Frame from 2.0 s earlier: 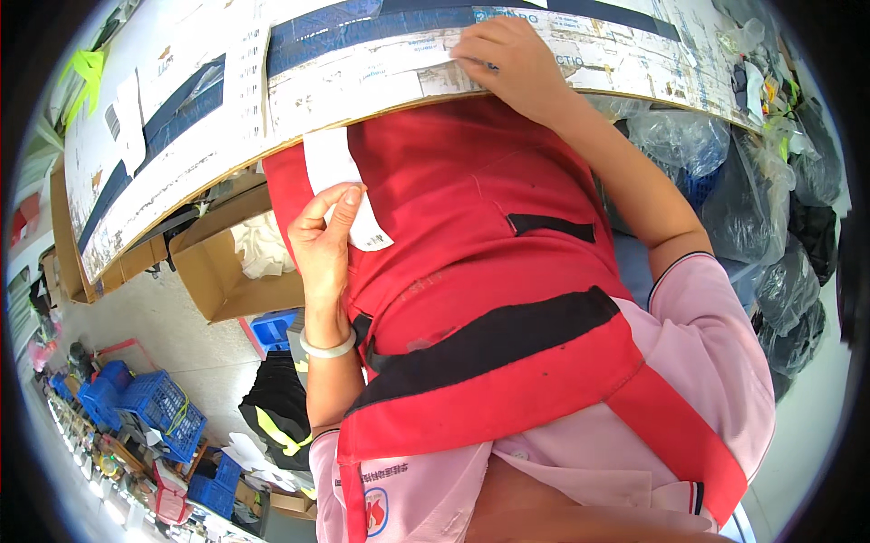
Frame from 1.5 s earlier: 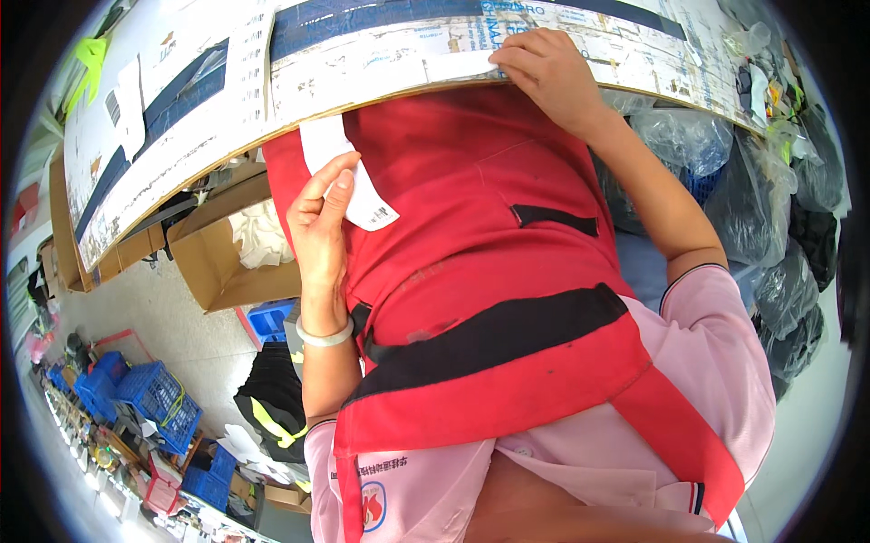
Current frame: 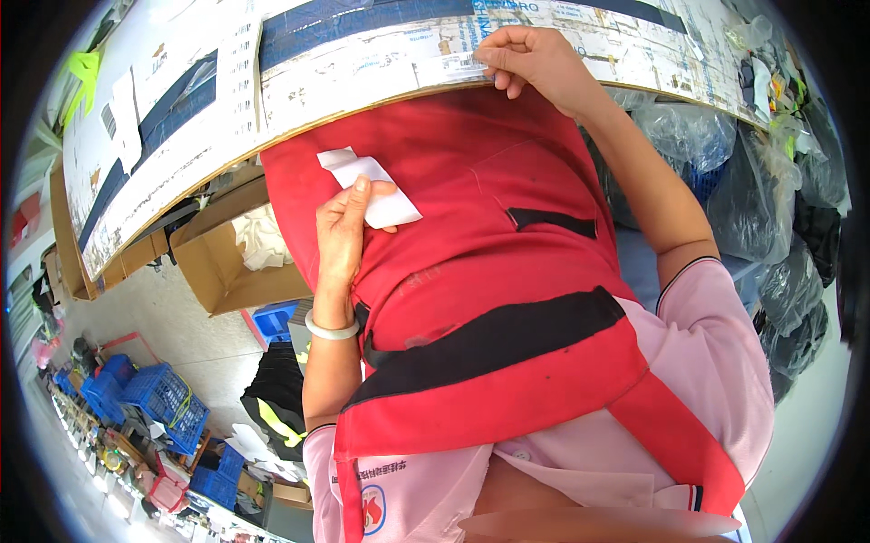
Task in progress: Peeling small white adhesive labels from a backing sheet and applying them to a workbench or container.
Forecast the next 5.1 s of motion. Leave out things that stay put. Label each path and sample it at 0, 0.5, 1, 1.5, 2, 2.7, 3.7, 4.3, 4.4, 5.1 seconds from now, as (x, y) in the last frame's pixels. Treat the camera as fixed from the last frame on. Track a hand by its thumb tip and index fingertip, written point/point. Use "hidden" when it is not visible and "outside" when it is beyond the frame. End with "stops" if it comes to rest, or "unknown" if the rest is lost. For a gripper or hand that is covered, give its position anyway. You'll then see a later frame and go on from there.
white label backing strip: (372, 190) (371, 189) (370, 188) (368, 187) (368, 187) (371, 183) (372, 220) (363, 219) (331, 225) (239, 274)
small white barcode label: (451, 67) (444, 69) (444, 70) (441, 69) (440, 70) (482, 25) (403, 179) (461, 48) outside hidden
left hand: (360, 178)/(392, 190) (369, 182)/(391, 188) (372, 184)/(390, 189) (370, 185)/(389, 187) (369, 184)/(389, 186) (371, 184)/(390, 186) (377, 214)/(387, 213) (364, 222)/(375, 214) (329, 226)/(336, 213) (240, 267)/(241, 260)
right hand: (484, 52)/(479, 58) (461, 55)/(462, 59) (465, 55)/(468, 65) (463, 55)/(466, 63) (459, 57)/(464, 65) (505, 22)/(493, 29) (416, 148)/(402, 121) (473, 32)/(464, 37) outside outside

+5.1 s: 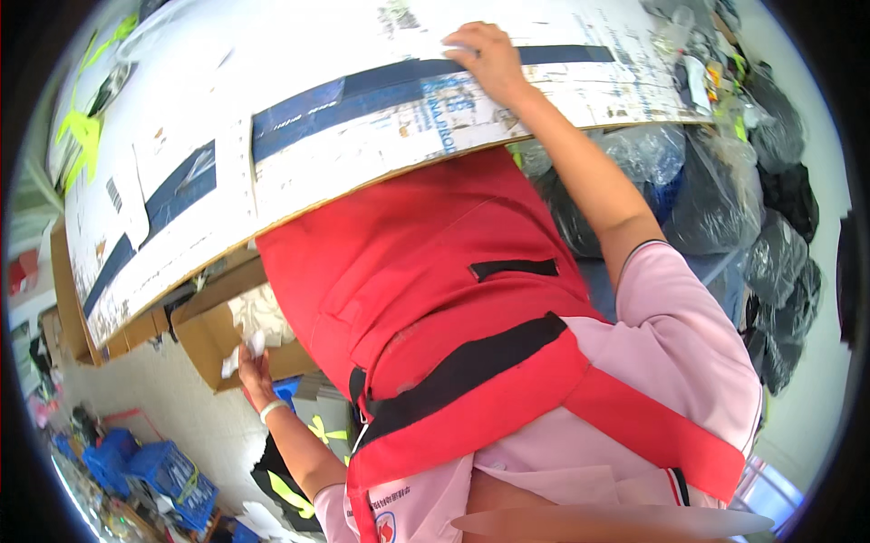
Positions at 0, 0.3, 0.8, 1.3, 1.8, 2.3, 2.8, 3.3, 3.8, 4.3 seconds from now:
short barcode label sheet: hidden hidden hidden (253, 194) (240, 213) (278, 292) (331, 305) (349, 303) (356, 300) (365, 291)
long barcode label strip: (234, 156) (234, 156) (234, 156) (246, 137) (237, 153) (237, 179) stops
small white barcode label: hidden hidden hidden hidden hidden hidden hidden (341, 271) (350, 265) (365, 251)
left hand: (243, 346)/(243, 340) (251, 376)/(238, 370) (242, 282)/(239, 273) (234, 191)/(227, 184) (221, 213)/(219, 201) (257, 268)/(262, 255) (318, 267)/(319, 256) (350, 273)/(346, 256) (358, 269)/(357, 250) (366, 254)/(362, 247)
right hand: (453, 54)/(450, 41) (409, 82)/(407, 72) (252, 220)/(223, 197) (272, 173)/(275, 167) (264, 224)/(249, 216) (317, 314)/(306, 305) (331, 250)/(330, 254) (358, 262)/(357, 271) (375, 257)/(369, 266) (383, 231)/(380, 244)

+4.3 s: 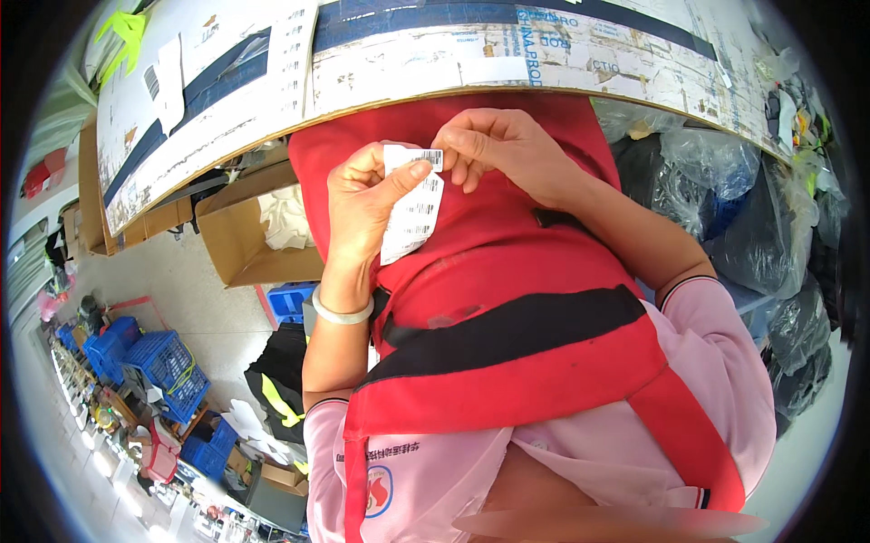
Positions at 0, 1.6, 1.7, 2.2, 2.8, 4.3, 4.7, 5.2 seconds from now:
short barcode label sheet: (411, 204) (420, 186) (420, 187) (419, 188) (418, 189) (415, 197) stops
small white barcode label: (421, 160) (486, 68) (485, 69) (484, 70) (522, 16) hidden hidden hidden
small white barcode label: hidden hidden hidden hidden hidden (505, 54) (501, 25) (504, 27)
right hand: (448, 143)/(439, 157) (505, 55)/(507, 65) (505, 56)/(507, 65) (504, 56)/(508, 66) (546, 12)/(541, 15) (526, 47)/(523, 51) (530, 39)/(527, 32) (534, 45)/(532, 34)

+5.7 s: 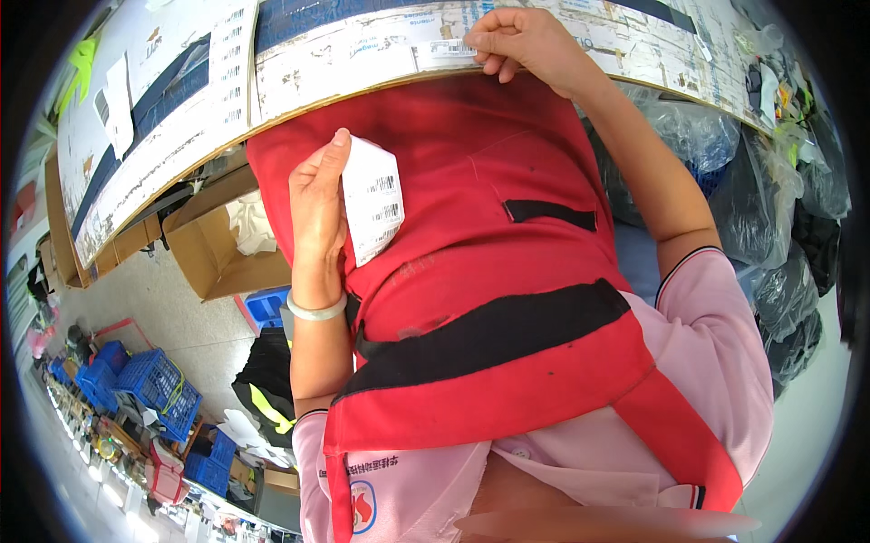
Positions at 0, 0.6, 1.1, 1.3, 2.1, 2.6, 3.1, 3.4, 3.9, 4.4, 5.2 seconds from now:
short barcode label sheet: (372, 198) (372, 199) (373, 199) (374, 199) (370, 201) (368, 199) (357, 201) (357, 196) (342, 207) (373, 205) (387, 199)
small white barcode label: (451, 50) (442, 52) (441, 53) (442, 53) (465, 17) outside hidden hidden hidden hidden hidden
small white barcode label: hidden hidden hidden hidden hidden hidden hidden hidden hidden (358, 184) (370, 168)
left hand: (336, 135)/(364, 147) (342, 138)/(364, 147) (345, 136)/(368, 148) (346, 136)/(368, 149) (337, 138)/(364, 151) (337, 136)/(365, 145) (312, 145)/(342, 145) (305, 142)/(333, 145) (310, 152)/(303, 124) (378, 192)/(376, 168) (389, 166)/(391, 151)
right hand: (476, 36)/(475, 44) (466, 39)/(469, 47) (465, 38)/(468, 47) (465, 38)/(468, 46) (494, 9)/(492, 20) outside (459, 34)/(444, 26) (452, 55)/(441, 48) (364, 191)/(372, 195) (380, 172)/(379, 173) (396, 149)/(396, 144)

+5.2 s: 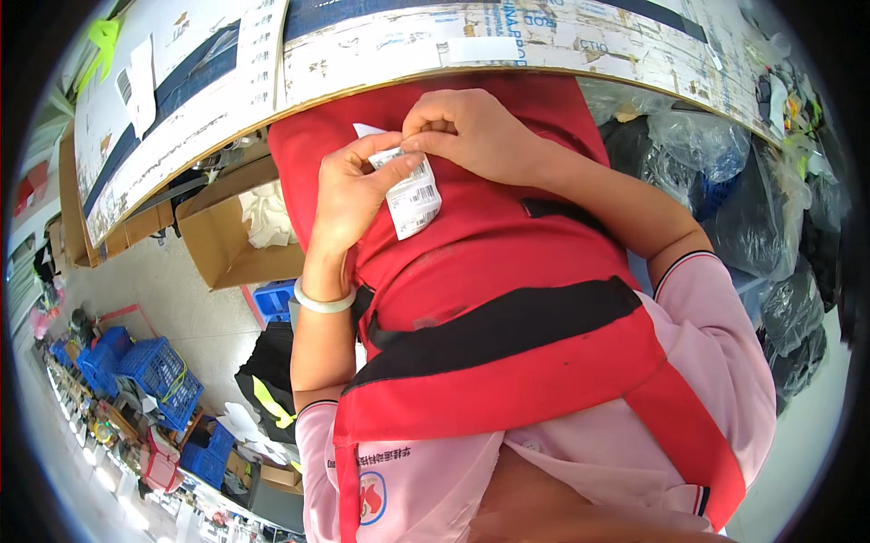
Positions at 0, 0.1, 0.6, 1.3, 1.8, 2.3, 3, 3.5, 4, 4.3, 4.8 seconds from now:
short barcode label sheet: (406, 187) (409, 183) (390, 178) (389, 179) (388, 180) (386, 176) (382, 172) (366, 168) (379, 165) (365, 173) (369, 170)
small white barcode label: (391, 156) (406, 129) (480, 46) (470, 50) (466, 52) (486, 33) outside hidden hidden hidden hidden
small white barcode label: hidden hidden hidden hidden hidden hidden hidden (365, 164) (373, 162) (398, 65) (396, 58)
blank white tag: (483, 49) (483, 49) (483, 49) (483, 49) (473, 55) (491, 31) outside hidden hidden hidden hidden
left hand: (410, 156)/(412, 143) (383, 140)/(403, 144) (373, 141)/(386, 141) (374, 142)/(382, 137) (372, 143)/(380, 138) (366, 137)/(380, 136) (371, 162)/(370, 140) (375, 177)/(367, 141) (392, 171)/(389, 150) (348, 145)/(373, 151) (358, 147)/(371, 144)
right hand: (418, 138)/(419, 134) (437, 107)/(435, 104) (501, 33)/(502, 42) (494, 35)/(499, 47) (492, 37)/(498, 48) (506, 25)/(507, 34) outside (394, 173)/(398, 173) (399, 148)/(397, 143) (420, 58)/(420, 63) (409, 43)/(417, 49)

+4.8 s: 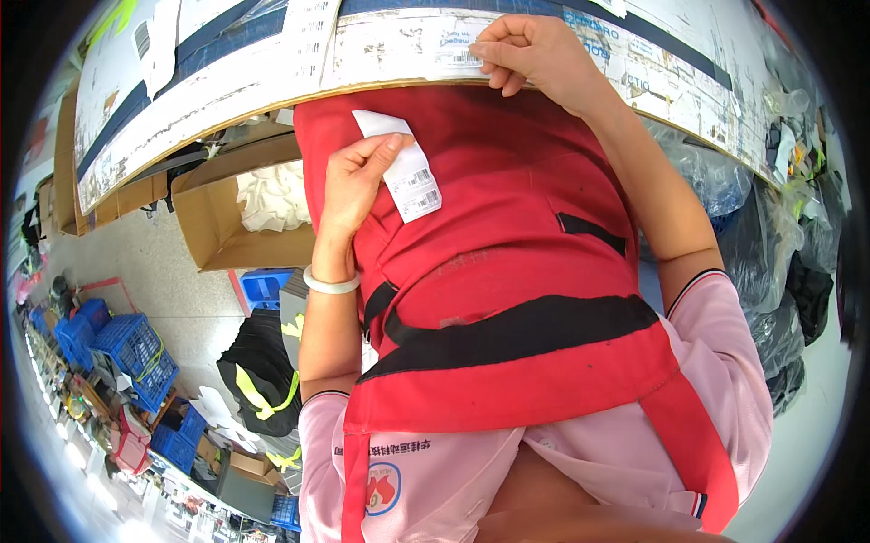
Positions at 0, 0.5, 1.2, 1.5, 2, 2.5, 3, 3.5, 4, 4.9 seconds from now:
short barcode label sheet: (404, 167) (403, 167) (405, 165) (394, 170) (412, 168) (414, 170) (414, 157) stops
small white barcode label: (458, 58) (454, 59) (453, 62) outside hidden hidden hidden hidden hidden hidden
left hand: (397, 141)/(409, 140) (398, 142)/(408, 139) (399, 141)/(408, 136) (381, 146)/(395, 141) (406, 165)/(403, 139) (410, 164)/(409, 140) (412, 156)/(413, 131) (431, 176)/(431, 157) (433, 170)/(435, 155) (431, 170)/(431, 165)
right hand: (476, 46)/(480, 54) (481, 49)/(484, 55) (480, 47)/(485, 58) outside/(575, 4) (544, 43)/(549, 13) (499, 76)/(500, 34) (458, 179)/(458, 167) (451, 150)/(450, 147) (452, 155)/(447, 148) (449, 166)/(448, 164)

